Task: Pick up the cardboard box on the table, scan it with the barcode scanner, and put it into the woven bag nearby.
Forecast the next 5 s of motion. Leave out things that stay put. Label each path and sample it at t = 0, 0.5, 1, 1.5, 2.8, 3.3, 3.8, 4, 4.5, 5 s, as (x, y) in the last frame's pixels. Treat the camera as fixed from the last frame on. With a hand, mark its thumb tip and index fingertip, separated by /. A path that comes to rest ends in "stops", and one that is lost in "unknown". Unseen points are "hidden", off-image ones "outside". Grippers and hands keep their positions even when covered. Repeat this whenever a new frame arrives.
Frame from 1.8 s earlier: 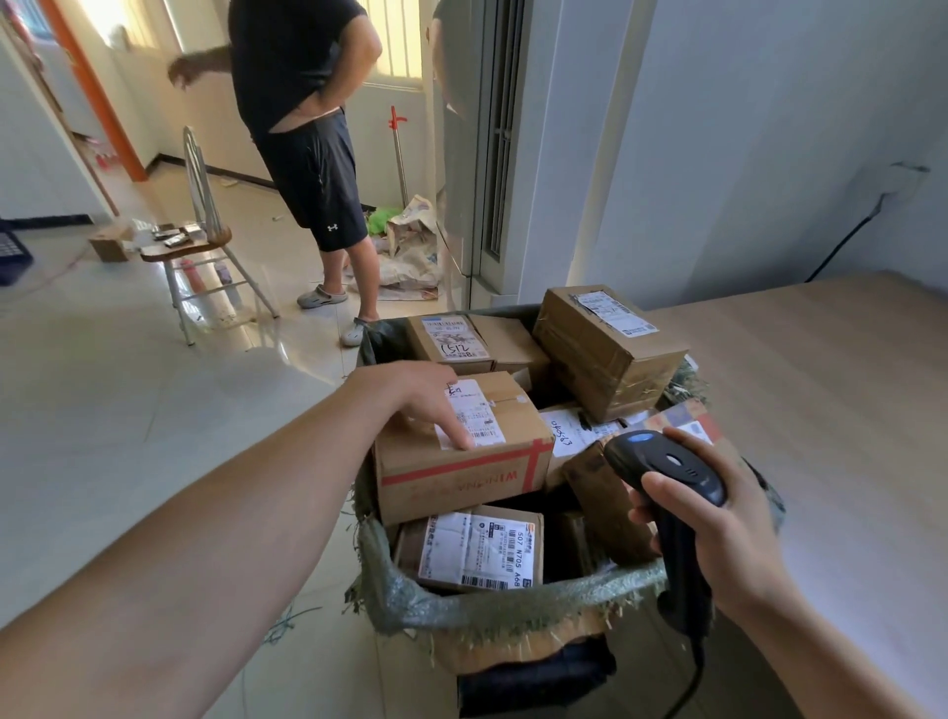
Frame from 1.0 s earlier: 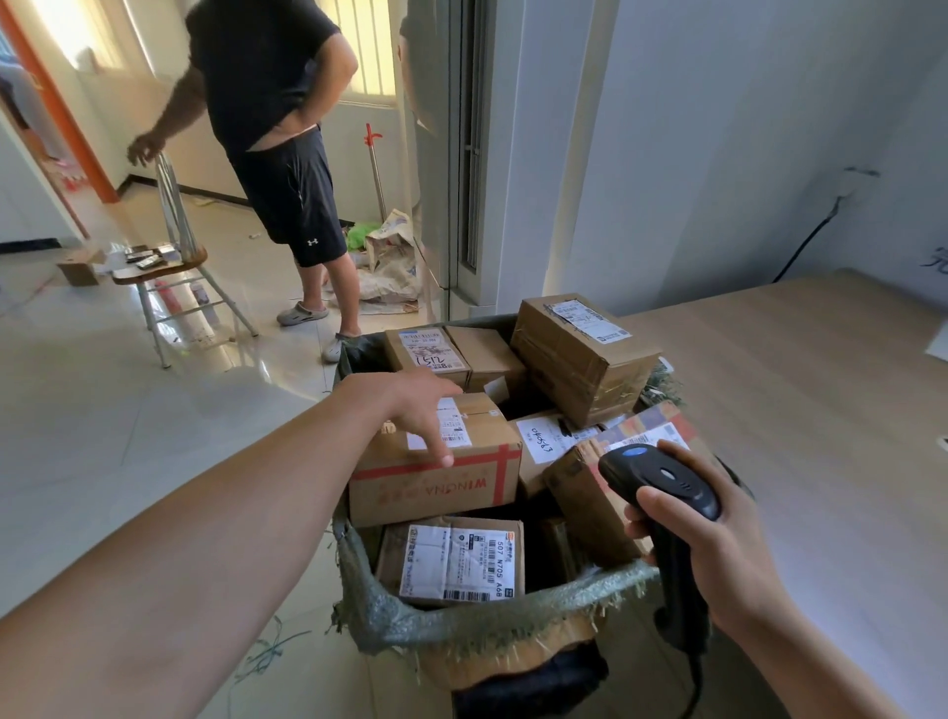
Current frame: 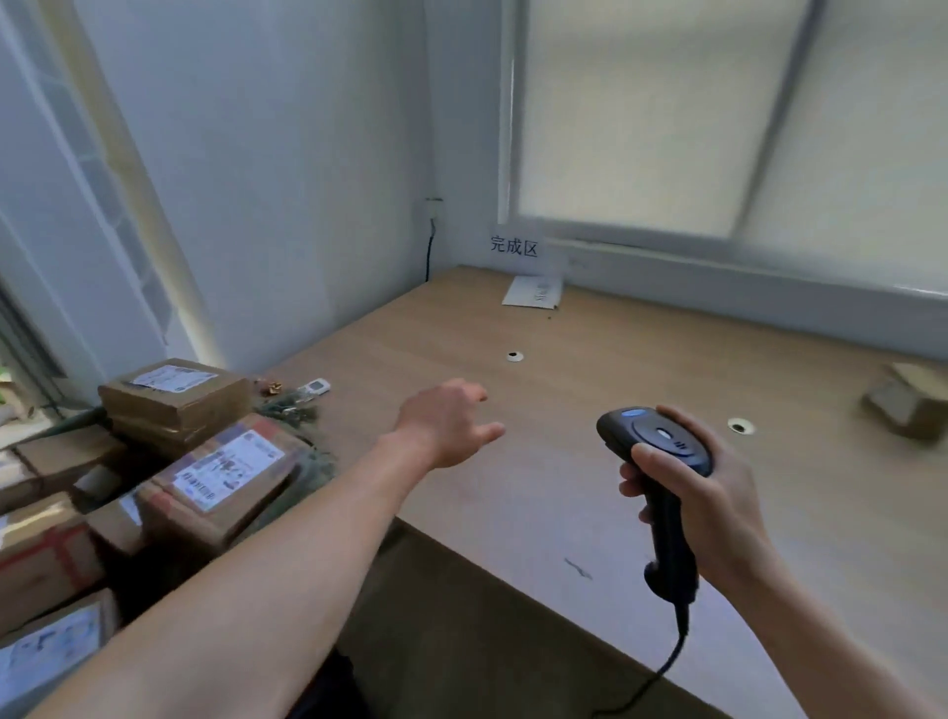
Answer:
black barcode scanner: (662, 492) outside outside outside outside outside outside outside outside outside
wrinkled tape-wrapped cardboard box: hidden outside outside outside outside outside (803, 493) (812, 493) (843, 510) (896, 592)
left hand: (503, 422)/(482, 392) (784, 439)/(756, 405) (931, 441)/(909, 412) outside outside (925, 642)/(936, 577) (747, 499)/(745, 467) (781, 530)/(761, 477) (811, 567)/(781, 487) (855, 630)/(838, 563)
right hand: (631, 454)/(646, 407) outside outside outside outside outside outside outside outside outside

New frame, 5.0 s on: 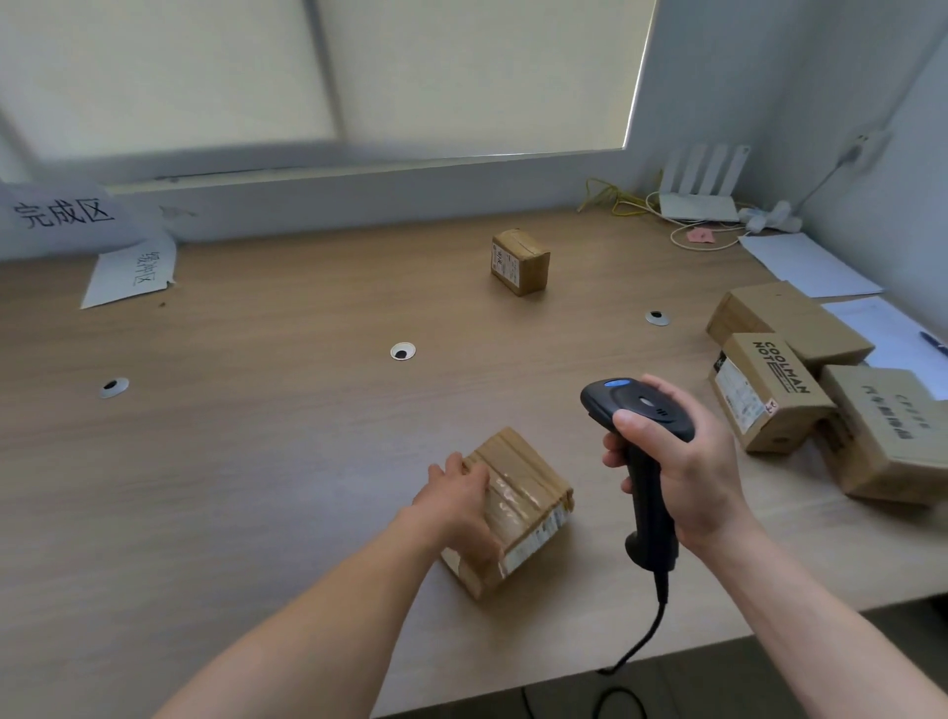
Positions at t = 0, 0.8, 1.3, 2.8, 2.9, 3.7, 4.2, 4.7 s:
black barcode scanner: (643, 461) (654, 445) (541, 448) outside outside outside outside outside
wrinkled tape-wrapped cardboard box: (507, 510) (487, 421) (344, 418) outside outside outside outside hidden
left hand: (498, 553)/(480, 482) (501, 459)/(433, 387) (392, 448)/(309, 370) outside outside outside outside unknown
right hand: (609, 413)/(633, 373) (633, 382)/(637, 345) (501, 371)/(501, 325) outside outside outside outside unknown

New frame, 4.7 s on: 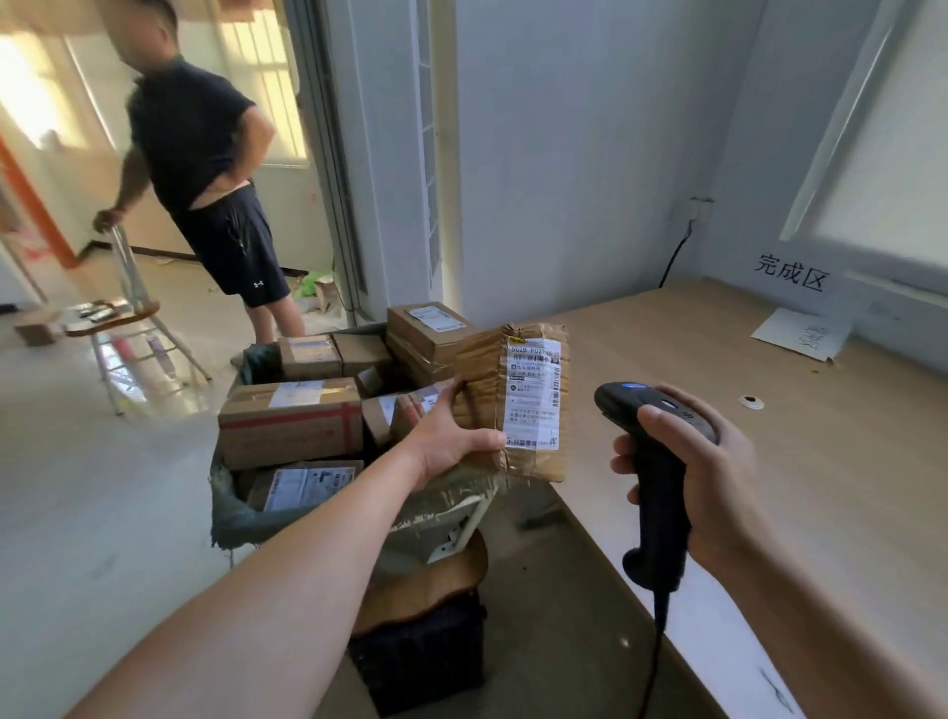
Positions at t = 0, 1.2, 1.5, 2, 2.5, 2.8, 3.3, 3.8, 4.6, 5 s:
black barcode scanner: (659, 471) (417, 422) (424, 421) (507, 435) outside outside hidden hidden hidden hidden
wrinkled tape-wrapped cardboard box: (510, 402) (308, 450) (312, 452) (317, 460) (317, 460) hidden hidden hidden hidden hidden
left hand: (513, 440)/(479, 388) (284, 475)/(320, 410) (317, 461)/(330, 414) (416, 420)/(411, 389) (701, 485)/(682, 434) outside unknown
right hand: (633, 416)/(643, 379) (402, 381)/(389, 358) (408, 380)/(399, 362) (483, 392)/(500, 370) outside outside unknown

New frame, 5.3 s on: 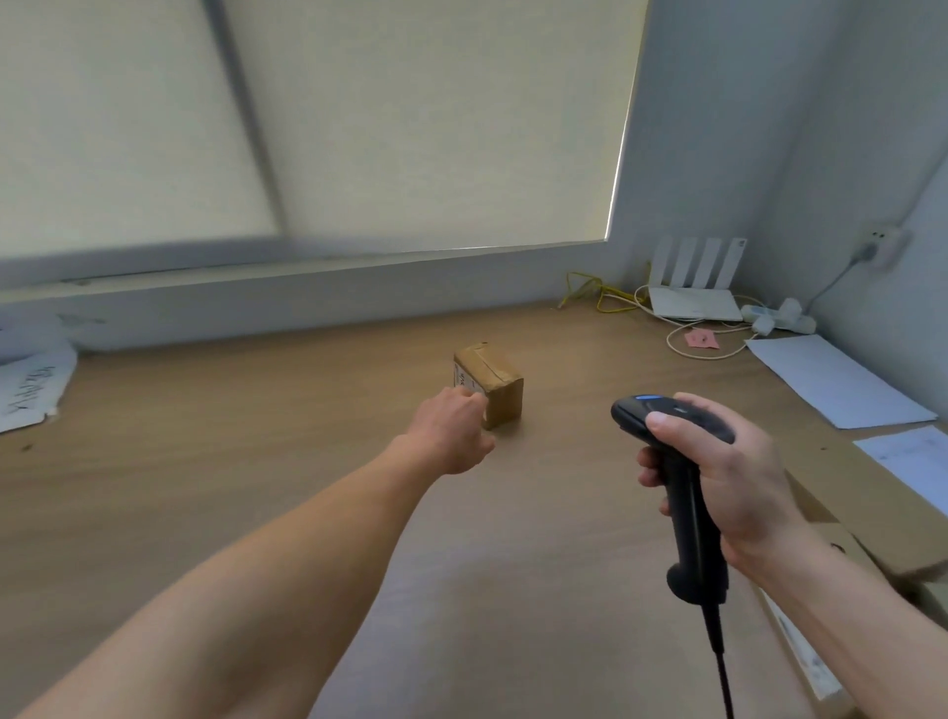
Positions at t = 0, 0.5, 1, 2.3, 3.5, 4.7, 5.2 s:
black barcode scanner: (684, 485) (603, 426) (613, 452) outside hidden hidden hidden
small cardboard box with handwritten label: (490, 383) (490, 383) (496, 406) outside outside outside outside
left hand: (493, 433)/(480, 413) (474, 386)/(504, 356) (485, 403)/(509, 378) outside outside unknown
right hand: (649, 415)/(664, 389) (568, 388)/(590, 367) (590, 417)/(600, 400) outside unknown

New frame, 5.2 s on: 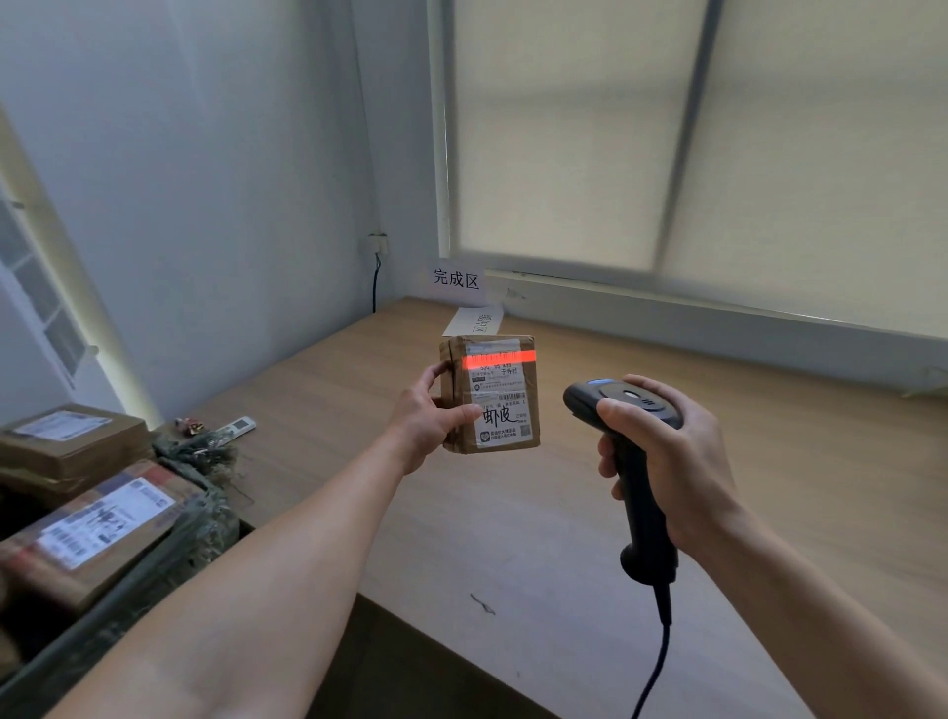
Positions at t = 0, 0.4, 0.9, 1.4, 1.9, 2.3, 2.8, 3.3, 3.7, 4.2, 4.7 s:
black barcode scanner: (633, 467) (626, 478) (612, 488) (609, 493) (589, 493) (518, 478) (333, 425) (181, 430) (130, 443) (125, 447) (150, 445)
small cardboard box with handwritten label: (490, 393) (469, 395) (437, 395) (412, 391) (399, 379) (359, 374) (230, 365) (20, 381) outside outside outside
left hand: (479, 413)/(454, 367) (459, 416)/(432, 369) (426, 417)/(398, 369) (399, 411)/(370, 363) (387, 401)/(358, 355) (348, 396)/(321, 351) (215, 380)/(201, 351) (5, 395)/outside outside outside outside
right hand: (601, 408)/(612, 373) (593, 418)/(605, 376) (575, 429)/(586, 379) (567, 435)/(583, 378) (549, 441)/(559, 392) (478, 429)/(496, 383) (292, 385)/(331, 356) (141, 398)/(168, 372) (88, 417)/(105, 392) (88, 420)/(97, 397) (115, 417)/(132, 390)

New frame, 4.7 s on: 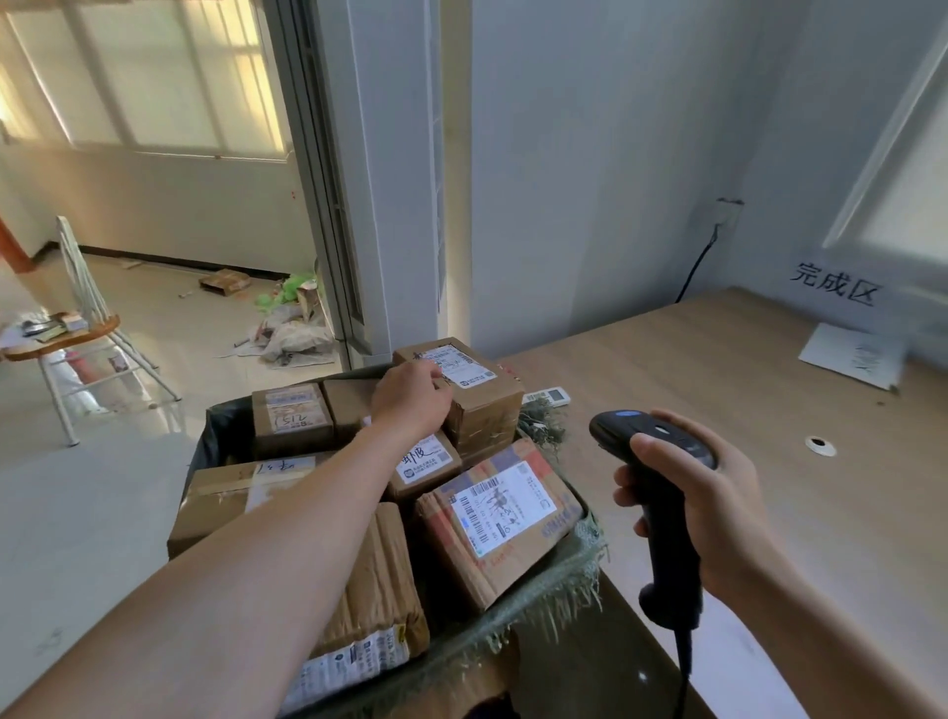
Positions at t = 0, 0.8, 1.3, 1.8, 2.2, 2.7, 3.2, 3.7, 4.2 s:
left hand: (444, 380)/(437, 369) outside unknown

